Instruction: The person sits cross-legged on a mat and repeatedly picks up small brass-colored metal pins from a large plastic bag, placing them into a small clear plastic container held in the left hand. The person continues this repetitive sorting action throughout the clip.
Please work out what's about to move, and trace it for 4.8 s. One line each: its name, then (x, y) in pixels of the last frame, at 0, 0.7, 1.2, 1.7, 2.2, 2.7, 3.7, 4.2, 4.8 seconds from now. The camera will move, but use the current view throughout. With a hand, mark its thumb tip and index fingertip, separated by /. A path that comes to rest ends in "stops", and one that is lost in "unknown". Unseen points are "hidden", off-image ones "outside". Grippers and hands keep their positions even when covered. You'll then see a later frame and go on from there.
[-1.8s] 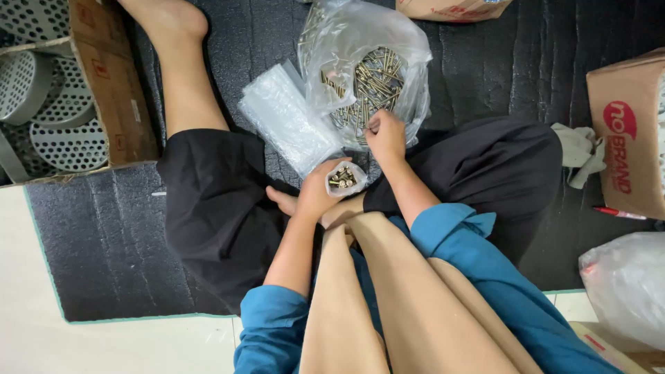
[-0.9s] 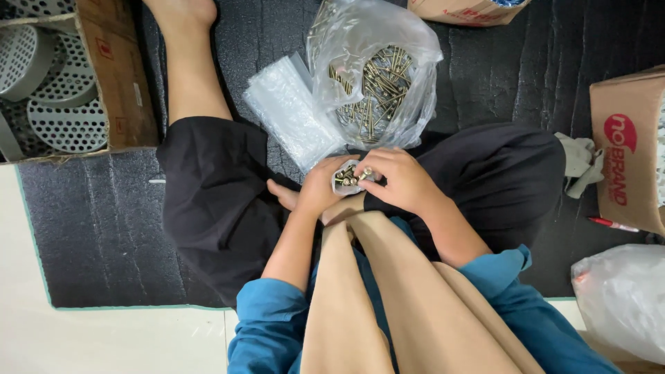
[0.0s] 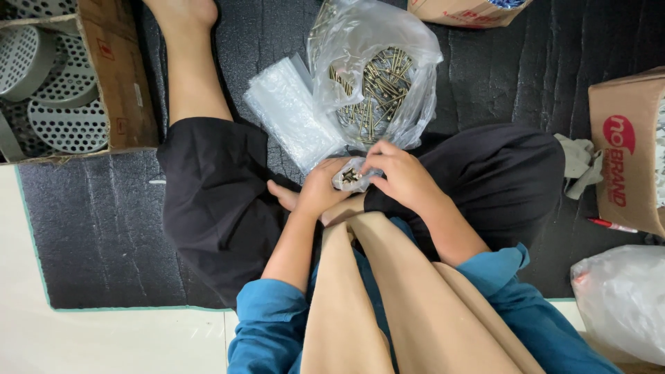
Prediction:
small clear plastic bag of screws: (351, 177) (349, 178) (350, 179) (348, 180) (350, 175) (347, 176) (342, 175) (335, 177) (336, 174)
right hand: (374, 182)/(365, 173) (366, 183)/(363, 174) (365, 183)/(364, 178) (367, 182)/(362, 167) (388, 134)/(388, 118) (363, 138)/(367, 114) (354, 168)/(350, 165) (340, 172)/(326, 168) (340, 171)/(342, 171)

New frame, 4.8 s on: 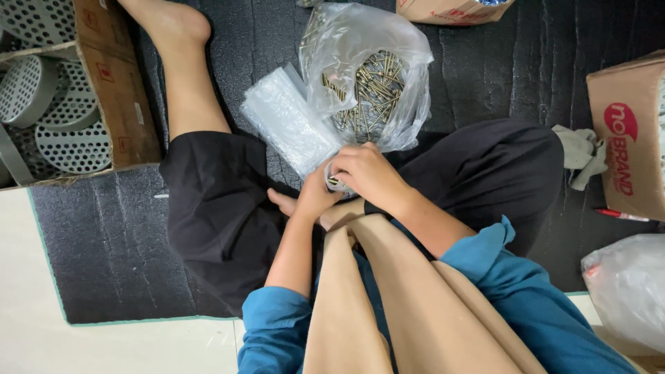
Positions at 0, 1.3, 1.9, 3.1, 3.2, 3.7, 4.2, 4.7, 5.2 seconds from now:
brass screw: hidden hidden hidden hidden hidden (360, 175) (341, 176) hidden hidden
left hand: (345, 192)/(342, 159) (326, 169)/(328, 171) (327, 169)/(329, 169) (333, 172)/(334, 171) (334, 172)/(335, 170) (329, 175)/(329, 168) (328, 178)/(327, 172) (329, 180)/(328, 173) (324, 175)/(323, 171)
right hand: (338, 177)/(339, 176) (332, 168)/(335, 168) (341, 177)/(342, 177) (367, 136)/(373, 125) (365, 136)/(372, 125) (361, 180)/(356, 171) (346, 177)/(342, 174) (354, 188)/(346, 181) (354, 196)/(360, 197)

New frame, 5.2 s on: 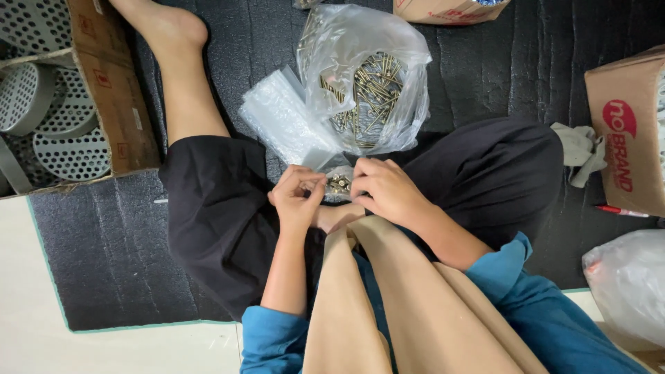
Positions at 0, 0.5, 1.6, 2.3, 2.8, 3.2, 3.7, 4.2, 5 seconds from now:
brass screw: hidden hidden hidden (369, 130) (351, 183) (354, 174) (351, 190) hidden hidden
left hand: (325, 180)/(324, 176) (327, 195)/(329, 166) (338, 216)/(332, 155) (349, 199)/(349, 170) (352, 197)/(350, 168) (351, 195)/(349, 170) (359, 205)/(348, 168) (358, 206)/(346, 156) (357, 202)/(343, 156)
right hand: (355, 199)/(361, 200) (353, 212)/(361, 213) (379, 122)/(370, 117) (368, 119)/(373, 110) (350, 190)/(346, 182) (356, 180)/(351, 167) (355, 197)/(348, 187) (341, 196)/(335, 194) (332, 186)/(349, 188)

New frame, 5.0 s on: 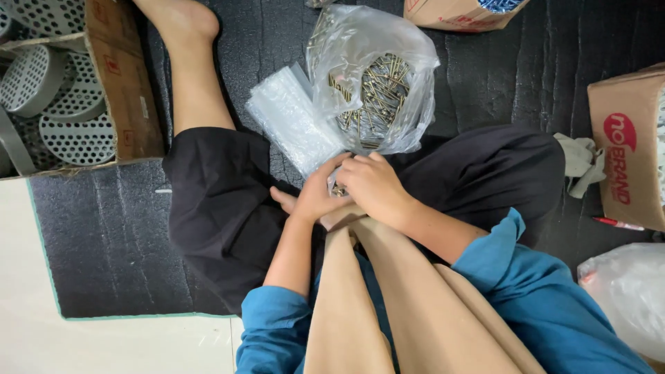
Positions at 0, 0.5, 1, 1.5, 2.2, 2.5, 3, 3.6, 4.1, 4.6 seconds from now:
small clear plastic bag of screws: (338, 185) (335, 182) (344, 182) (343, 182) (346, 176) (348, 178) (348, 176) (342, 180) stops
brass screw: hidden hidden hidden hidden hidden hidden (399, 125) (345, 177) hidden hidden
left hand: (361, 199)/(349, 152) (356, 196)/(350, 155) (328, 189)/(318, 193) (328, 187)/(320, 198) (323, 184)/(331, 190) (325, 183)/(342, 164) (325, 189)/(344, 164) (326, 190)/(343, 163) stops
right hand: (337, 182)/(353, 184) (339, 192)/(351, 194) (365, 183)/(371, 181) (363, 182)/(369, 177) (362, 130)/(355, 124) (364, 135)/(366, 128) (401, 124)/(414, 111) (352, 179)/(348, 178) (344, 176)/(346, 175) (340, 166)/(349, 155)

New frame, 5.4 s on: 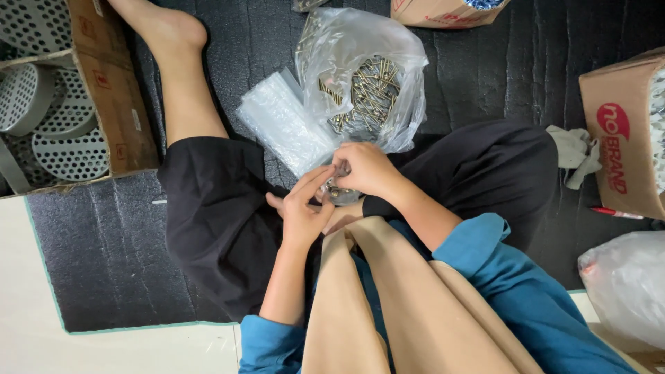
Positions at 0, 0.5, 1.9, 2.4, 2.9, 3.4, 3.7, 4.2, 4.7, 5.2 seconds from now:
brass screw: hidden hidden hidden hidden hidden (369, 116) (362, 153) (339, 197) hidden hidden
left hand: (326, 199)/(335, 170) (322, 197)/(330, 168) (326, 198)/(320, 158) stops
right hand: (337, 183)/(338, 175) (357, 135)/(361, 114) (352, 193)/(350, 187) (352, 189)/(355, 186) (371, 135)/(369, 120) (373, 123)/(373, 115) (372, 145)/(380, 129) (344, 197)/(341, 197) (361, 181)/(355, 180) (363, 134)/(367, 121)

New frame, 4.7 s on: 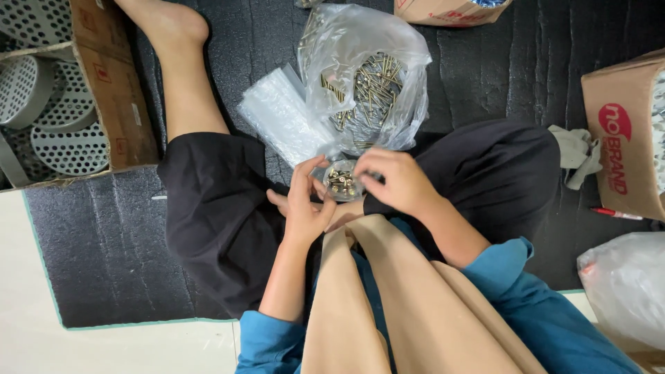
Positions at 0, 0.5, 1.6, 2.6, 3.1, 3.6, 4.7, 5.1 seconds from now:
brass screw: hidden hidden (369, 124) (335, 184) hidden hidden hidden hidden
right hand: (361, 178)/(355, 176) (363, 132)/(368, 118) (366, 132)/(363, 125) (344, 185)/(336, 180) (349, 182)/(333, 183) (331, 189)/(329, 182) (338, 182)/(337, 173) (339, 176)/(340, 172)

